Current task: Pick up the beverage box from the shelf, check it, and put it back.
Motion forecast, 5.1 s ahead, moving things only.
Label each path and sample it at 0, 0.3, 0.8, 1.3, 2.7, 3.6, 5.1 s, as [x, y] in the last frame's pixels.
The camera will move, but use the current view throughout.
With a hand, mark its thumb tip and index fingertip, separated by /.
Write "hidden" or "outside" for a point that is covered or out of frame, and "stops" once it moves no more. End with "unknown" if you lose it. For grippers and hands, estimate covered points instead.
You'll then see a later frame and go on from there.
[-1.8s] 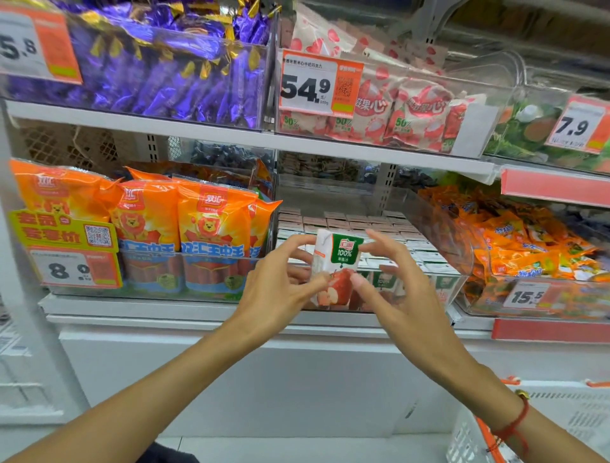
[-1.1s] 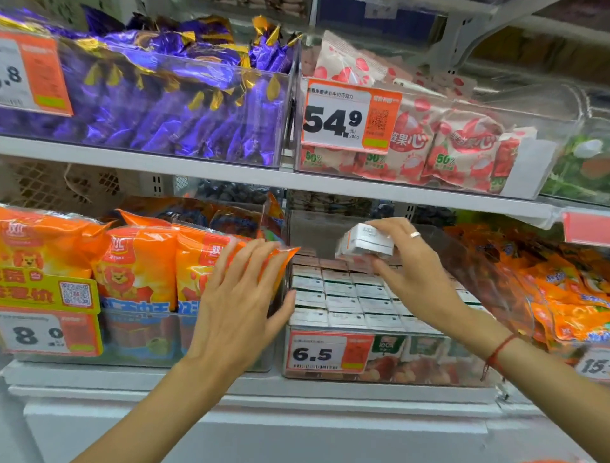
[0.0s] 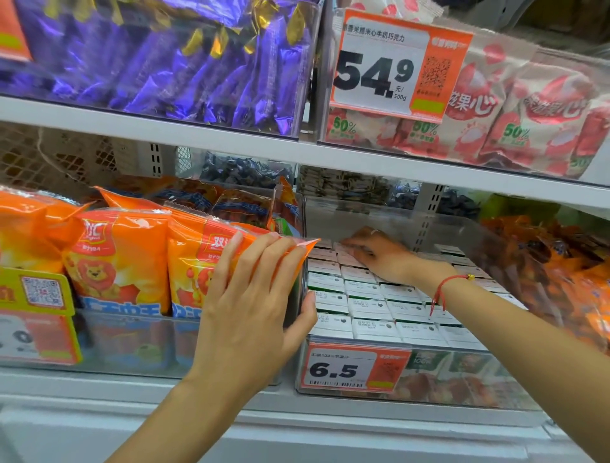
small apple juice carton: [420, 367] [420, 367] [420, 367] [419, 368] [449, 451] [425, 430] [429, 395]
left hand: [306, 291]/[295, 248] [311, 292]/[299, 249] [344, 416]/[367, 358] [377, 377]/[388, 324] [446, 412]/[452, 403] [437, 394]/[431, 390] [389, 370]/[394, 341]
right hand: [348, 248]/[338, 241] [367, 260]/[353, 248] [423, 338]/[414, 328] [414, 343]/[405, 320] [467, 390]/[433, 354] outside/[437, 422] [425, 455]/[447, 389]

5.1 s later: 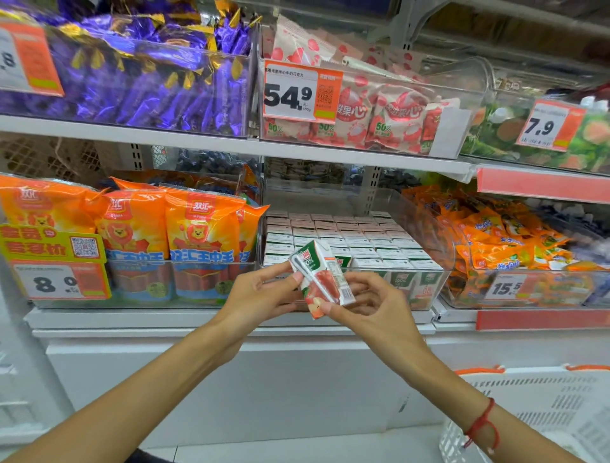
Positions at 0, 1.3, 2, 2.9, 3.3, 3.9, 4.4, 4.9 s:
small apple juice carton: [321, 277] [323, 274] [337, 296] [325, 287] [324, 277] [331, 265] [348, 243] [343, 263]
left hand: [304, 271]/[308, 256] [323, 284]/[314, 250] [332, 299]/[332, 256] [305, 267]/[310, 301] [317, 272]/[303, 256] [329, 274]/[335, 231] [346, 242]/[340, 216] [350, 254]/[351, 232]
right hand: [319, 305]/[336, 277] [340, 285]/[335, 283] [367, 277]/[355, 272] [346, 263]/[337, 297] [342, 268]/[326, 262] [343, 283]/[337, 247] [367, 286]/[366, 258] [369, 294]/[367, 260]

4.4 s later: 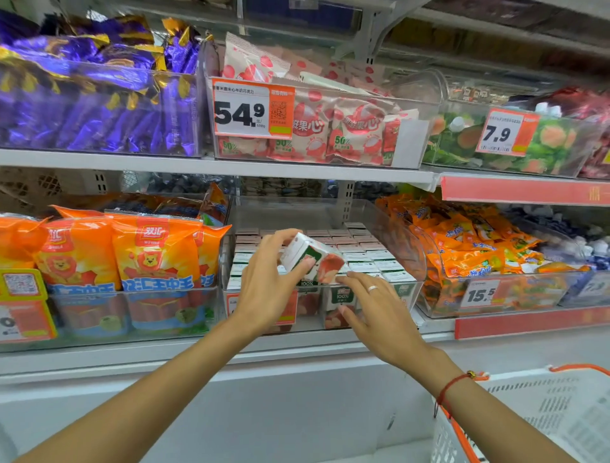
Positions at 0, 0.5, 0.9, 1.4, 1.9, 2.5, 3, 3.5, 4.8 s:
small apple juice carton: [313, 260] [314, 280] [314, 306] [313, 301] stops
small apple juice carton: hidden hidden [311, 269] [311, 269] [309, 270] [304, 239] [289, 329] [288, 323] [290, 318]
left hand: [311, 259]/[303, 232] [318, 271]/[320, 247] [313, 285]/[317, 277] [309, 273]/[307, 263] [310, 273]/[304, 265] [298, 220]/[293, 214] [287, 283]/[277, 272] [284, 306]/[288, 301] [287, 299]/[290, 288]
right hand: [338, 303]/[336, 274] [341, 311]/[337, 275] [340, 313]/[338, 274] [339, 312]/[336, 273] [338, 312]/[335, 272] [332, 305]/[334, 264] [292, 298]/[281, 298] [294, 314]/[282, 305] [293, 327]/[280, 316]

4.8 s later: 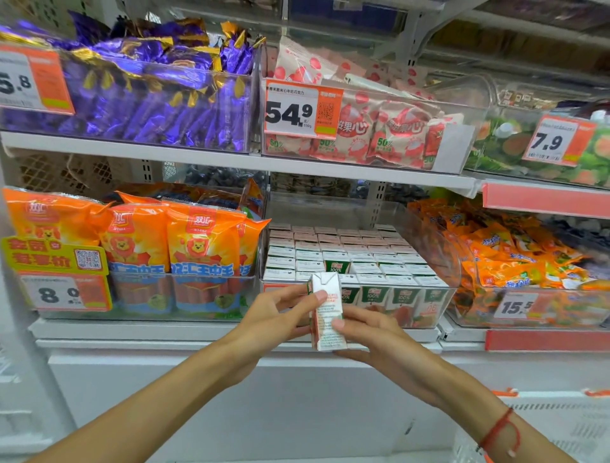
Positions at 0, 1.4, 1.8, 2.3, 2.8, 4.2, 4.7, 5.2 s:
small apple juice carton: [328, 311] [341, 302] [340, 302] [328, 301] [336, 306] [329, 294] [329, 292] [342, 246]
left hand: [324, 293]/[326, 284] [330, 316]/[334, 279] [325, 313]/[338, 281] [319, 290]/[316, 268] [316, 290]/[322, 313] [333, 286]/[321, 272] [325, 288]/[314, 262] [345, 249]/[339, 228]
right hand: [330, 320]/[315, 309] [347, 310]/[334, 290] [348, 323]/[346, 285] [347, 317]/[342, 272] [361, 287]/[340, 303] [326, 325]/[336, 295] [336, 316]/[341, 273] [365, 288]/[364, 269]

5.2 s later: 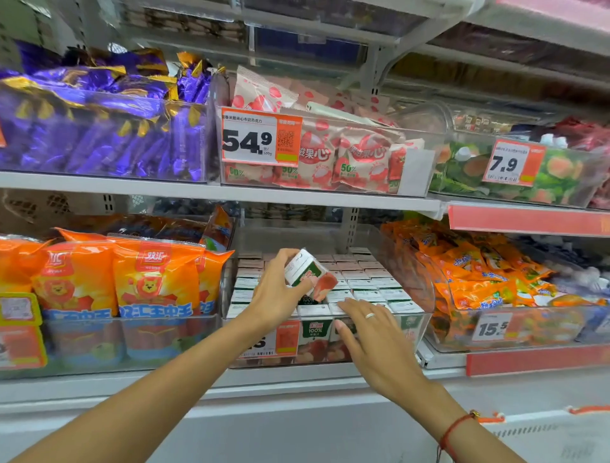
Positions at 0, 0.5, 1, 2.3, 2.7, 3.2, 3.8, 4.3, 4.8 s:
small apple juice carton: [311, 276] [317, 284] [311, 298] stops
small apple juice carton: [308, 292] [308, 292] [308, 292] [306, 269] [305, 308] [289, 372] [283, 358] [278, 361] [282, 352]
left hand: [314, 278]/[307, 256] [321, 289]/[323, 266] [300, 292]/[313, 288] [305, 257]/[297, 249] [293, 264]/[290, 250] [288, 336]/[290, 329] [276, 323]/[281, 330] [291, 336]/[282, 327] [283, 326]/[282, 317]
right hand: [337, 319]/[336, 298] [334, 327]/[337, 298] [334, 328]/[336, 298] [334, 326]/[336, 296] [326, 299]/[312, 283] [307, 323]/[296, 325] [300, 365]/[287, 356] [283, 368]/[292, 354] [289, 379]/[284, 341]

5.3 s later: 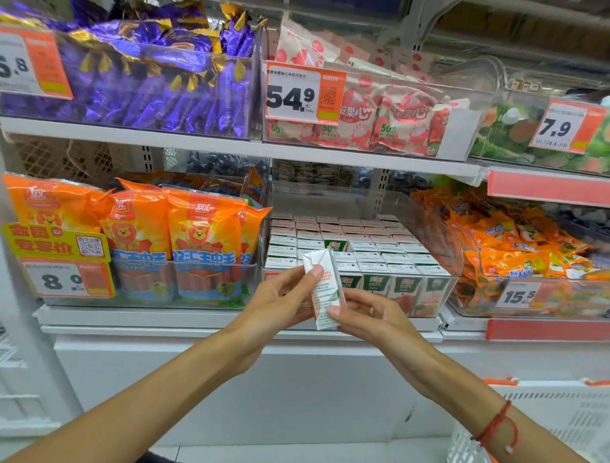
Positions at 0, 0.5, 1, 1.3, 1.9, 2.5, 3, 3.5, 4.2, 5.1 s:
small apple juice carton: [325, 289] [318, 288] [320, 288] [313, 293] [325, 285] [304, 282] [316, 293] [318, 297] [324, 274] [337, 229]
left hand: [321, 269]/[325, 265] [312, 279]/[319, 271] [306, 293]/[324, 283] [324, 281]/[322, 278] [337, 310]/[330, 257] [311, 267]/[314, 269] [306, 271]/[311, 283] [315, 279]/[325, 297] [327, 276]/[306, 248] [345, 236]/[338, 209]
right hand: [327, 311]/[320, 295] [328, 310]/[318, 297] [315, 321]/[331, 287] [298, 329]/[323, 299] [342, 286]/[328, 288] [322, 311]/[315, 273] [334, 282]/[326, 269] [332, 280]/[326, 271] [321, 312]/[341, 267] [358, 254]/[363, 225]

